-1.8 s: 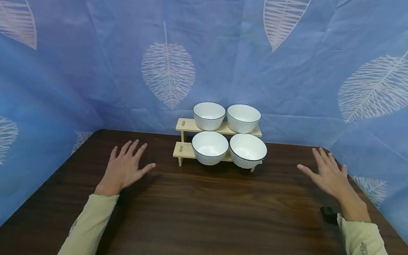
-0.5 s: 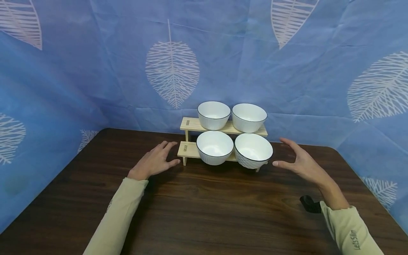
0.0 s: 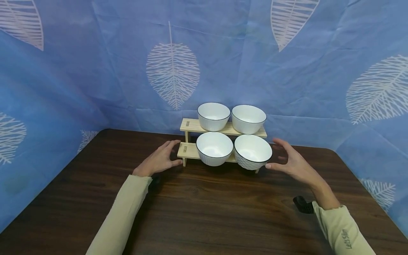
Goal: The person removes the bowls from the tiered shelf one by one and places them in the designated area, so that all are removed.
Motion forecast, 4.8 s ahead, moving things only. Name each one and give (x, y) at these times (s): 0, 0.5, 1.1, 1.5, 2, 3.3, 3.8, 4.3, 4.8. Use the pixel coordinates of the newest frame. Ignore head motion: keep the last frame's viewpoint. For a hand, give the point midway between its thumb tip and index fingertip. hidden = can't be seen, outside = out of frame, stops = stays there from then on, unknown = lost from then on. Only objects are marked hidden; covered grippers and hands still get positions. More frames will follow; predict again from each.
white black-rimmed bowl with lattice pattern: (252, 152) (252, 152) (252, 152) (252, 151) (252, 152) (255, 165) (253, 169) (246, 174) (238, 181)
right hand: (274, 151) (267, 149) (261, 150) (256, 151) (259, 150) (264, 163) (262, 168) (255, 172) (247, 179)

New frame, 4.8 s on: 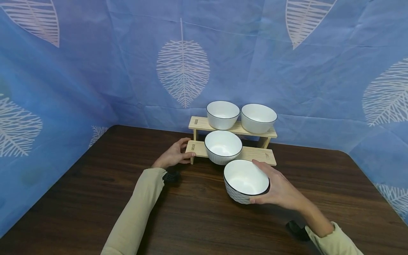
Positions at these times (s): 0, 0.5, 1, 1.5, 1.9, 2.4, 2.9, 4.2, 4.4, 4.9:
white black-rimmed bowl with lattice pattern: (246, 181) (234, 184) (223, 190) (208, 188) (198, 183) stops
right hand: (256, 179) (245, 182) (233, 186) (220, 186) (212, 181) (235, 178) (246, 158) (233, 146) stops

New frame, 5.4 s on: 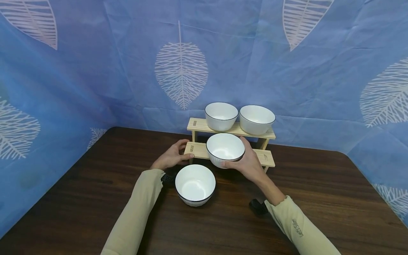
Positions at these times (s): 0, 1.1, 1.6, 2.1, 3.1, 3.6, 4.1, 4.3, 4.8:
white black-rimmed bowl: (225, 150) (235, 158) (238, 164) (238, 170) (239, 181) (238, 186) (237, 191) stops
right hand: (234, 148) (247, 156) (250, 162) (249, 167) (250, 177) (250, 180) (251, 189) (251, 187) (253, 171)

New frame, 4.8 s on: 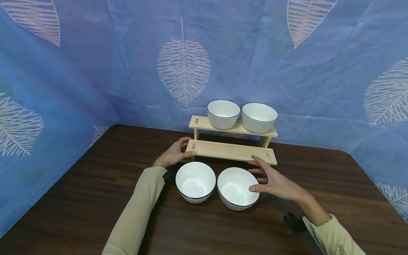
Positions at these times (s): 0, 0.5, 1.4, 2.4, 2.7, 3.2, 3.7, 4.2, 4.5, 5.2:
white black-rimmed bowl: (259, 117) (259, 117) (259, 117) (259, 117) (259, 117) (259, 117) (259, 117) (263, 120) (268, 122) (276, 130)
right hand: (255, 170) (263, 154) (272, 138) (276, 123) (274, 119) (273, 114) (271, 114) (274, 117) (279, 119) (288, 128)

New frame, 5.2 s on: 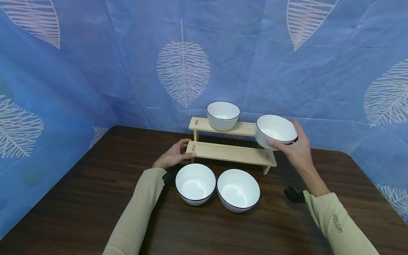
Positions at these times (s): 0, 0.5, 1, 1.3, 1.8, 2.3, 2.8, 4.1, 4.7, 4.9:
white black-rimmed bowl: (275, 132) (279, 141) (283, 149) (285, 153) (282, 163) (281, 171) (278, 181) (279, 199) stops
right hand: (288, 129) (292, 138) (296, 146) (297, 150) (293, 160) (292, 167) (290, 177) (295, 183) (290, 155) (289, 148)

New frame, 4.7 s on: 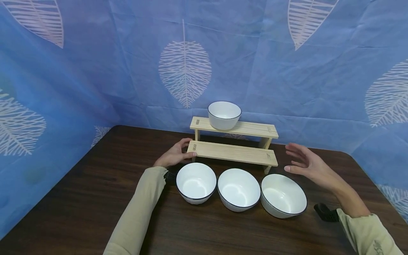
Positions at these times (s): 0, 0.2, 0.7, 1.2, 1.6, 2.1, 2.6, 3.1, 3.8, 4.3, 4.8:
white black-rimmed bowl: (224, 115) (224, 115) (224, 115) (224, 115) (224, 115) (224, 115) (224, 115) (224, 115) (225, 114) (239, 111) (254, 115)
right hand: (291, 154) (290, 148) (282, 138) (275, 126) (266, 122) (254, 119) (244, 115) (235, 112) (234, 110) (246, 110) (262, 111)

